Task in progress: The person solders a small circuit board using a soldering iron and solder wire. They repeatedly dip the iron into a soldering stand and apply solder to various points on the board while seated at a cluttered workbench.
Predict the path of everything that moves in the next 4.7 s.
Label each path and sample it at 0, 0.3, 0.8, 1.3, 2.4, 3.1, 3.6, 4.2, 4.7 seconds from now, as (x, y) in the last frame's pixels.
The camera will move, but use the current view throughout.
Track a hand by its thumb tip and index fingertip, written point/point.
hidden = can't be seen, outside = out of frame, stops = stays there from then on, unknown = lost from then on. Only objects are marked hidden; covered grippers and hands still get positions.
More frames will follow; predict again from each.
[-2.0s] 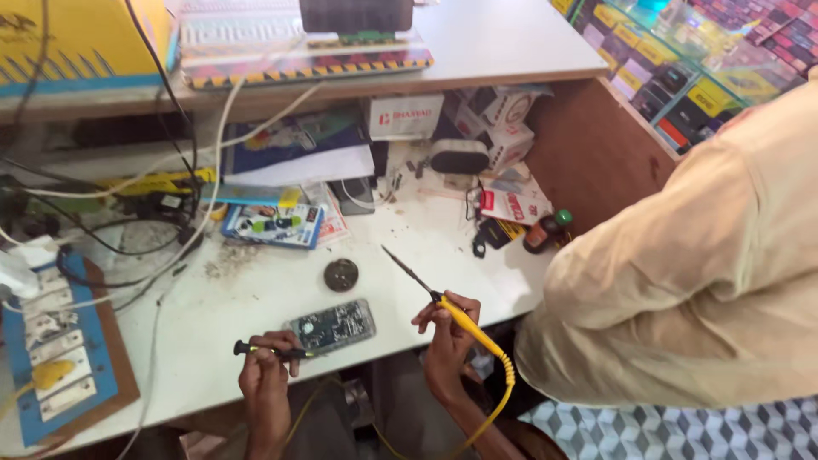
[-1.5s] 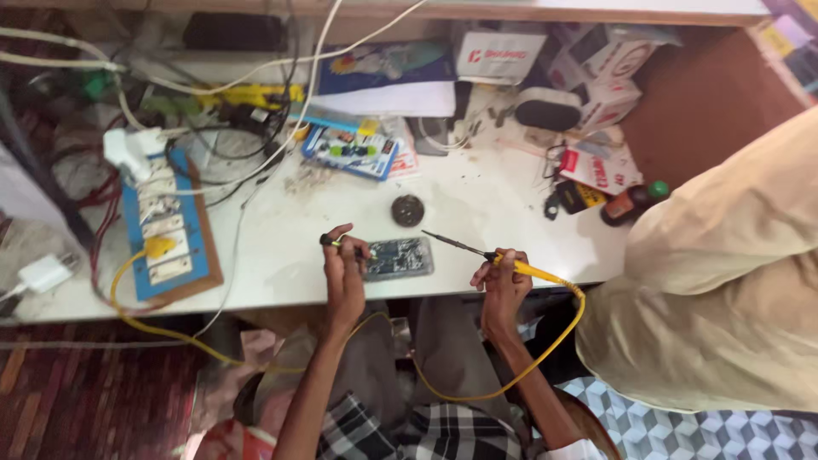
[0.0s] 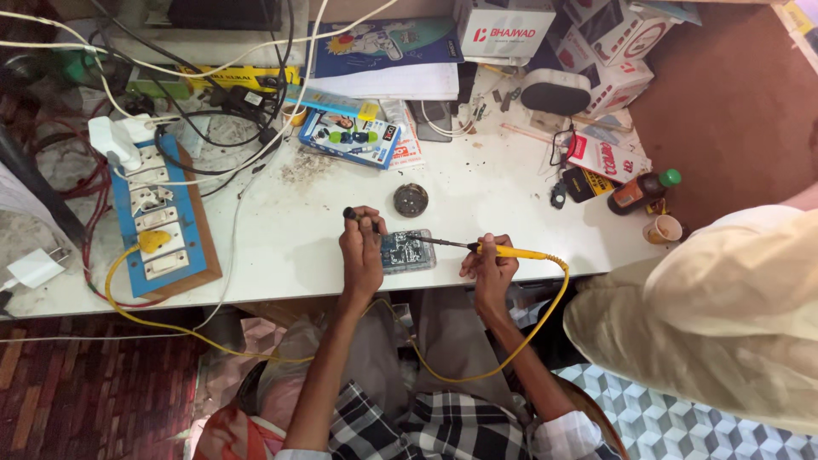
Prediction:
right hand: (490, 237)/(481, 246) (489, 236)/(482, 247) (485, 235)/(479, 245) (483, 232)/(483, 245) (496, 226)/(494, 240) (472, 237)/(475, 249) (475, 242)/(478, 253) (486, 230)/(483, 244) (477, 231)/(476, 244)

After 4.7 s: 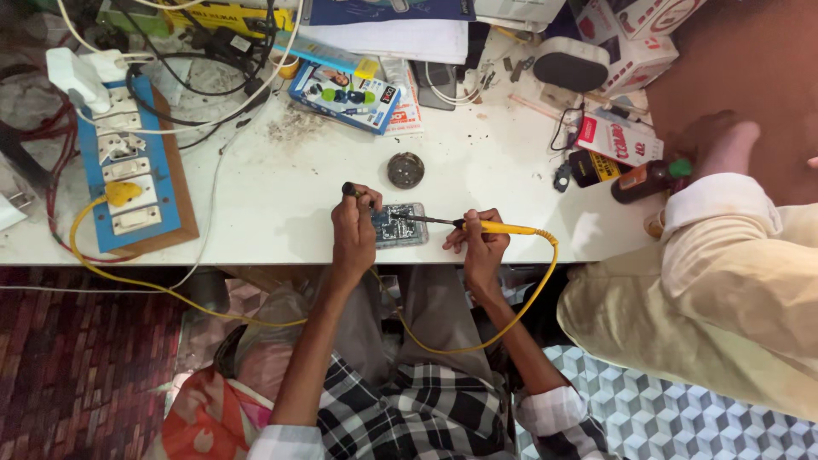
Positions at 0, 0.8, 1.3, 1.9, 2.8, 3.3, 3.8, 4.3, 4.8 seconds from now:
yellow soldering iron: (479, 226) (480, 224) (486, 223) (480, 222) (470, 180) (474, 187) (466, 188) (456, 193) (499, 217)
right hand: (473, 211)/(471, 224) (473, 209)/(471, 220) (478, 208)/(476, 220) (475, 211)/(472, 223) (463, 169)/(460, 181) (463, 169)/(465, 185) (454, 172)/(458, 189) (442, 182)/(447, 194) (498, 203)/(489, 216)

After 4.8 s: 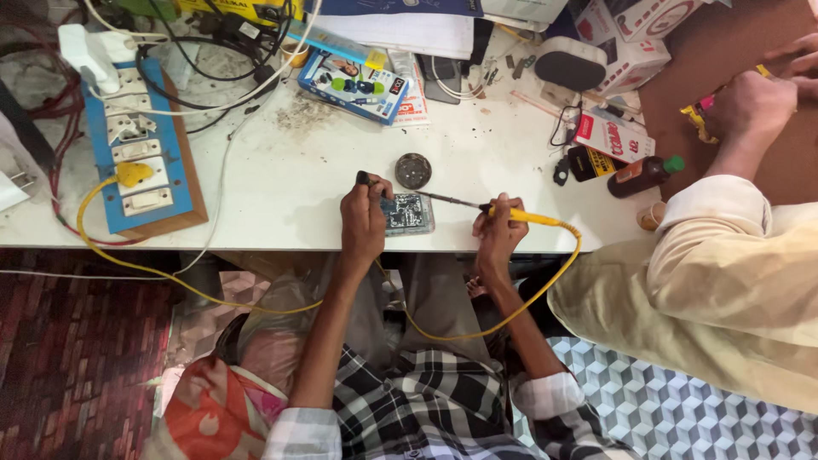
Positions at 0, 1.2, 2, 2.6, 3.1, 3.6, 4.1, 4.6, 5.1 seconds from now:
yellow soldering iron: (504, 211) (489, 217) (495, 217) (490, 221) (500, 219) stops
right hand: (504, 197)/(494, 209) (480, 205)/(479, 214) (488, 206)/(482, 215) (482, 206)/(482, 216) (499, 208)/(490, 211) stops

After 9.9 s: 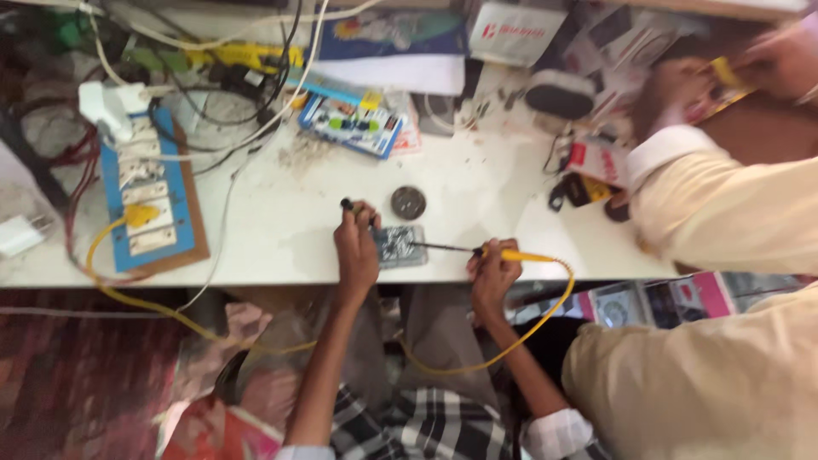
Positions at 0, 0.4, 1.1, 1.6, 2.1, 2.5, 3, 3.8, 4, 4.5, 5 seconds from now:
yellow soldering iron: (500, 254) (500, 246) (494, 245) (491, 244) (503, 236) (478, 209) (479, 210) (461, 207) (454, 212) stops
right hand: (496, 238)/(490, 251) (499, 238)/(500, 234) (491, 236)/(487, 237) (487, 235)/(483, 236) (501, 225)/(496, 228) (472, 198)/(471, 204) (472, 196)/(473, 204) (446, 196)/(453, 203) (439, 201)/(446, 206) (442, 206)/(450, 209) (437, 209)/(448, 208)

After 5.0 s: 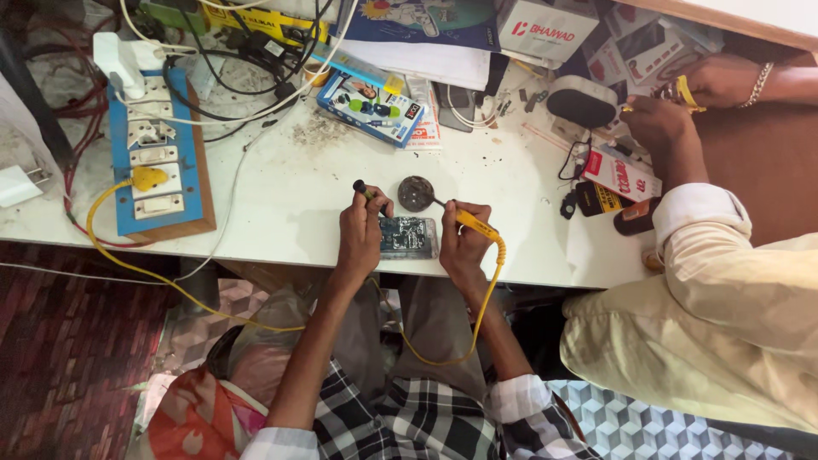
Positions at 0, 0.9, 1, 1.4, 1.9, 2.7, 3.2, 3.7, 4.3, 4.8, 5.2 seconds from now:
yellow soldering iron: (464, 217) (509, 250) (511, 248) (512, 254) (508, 240) (513, 244) (496, 238) (500, 241) stops
right hand: (447, 207)/(458, 207) (505, 240)/(503, 245) (509, 239)/(507, 246) (507, 242)/(510, 251) (511, 237)/(506, 231) (515, 233)/(503, 241) (487, 239)/(489, 235) (488, 240)/(491, 235) (489, 242)/(488, 237) (491, 239)/(489, 236) (496, 234)/(493, 229)

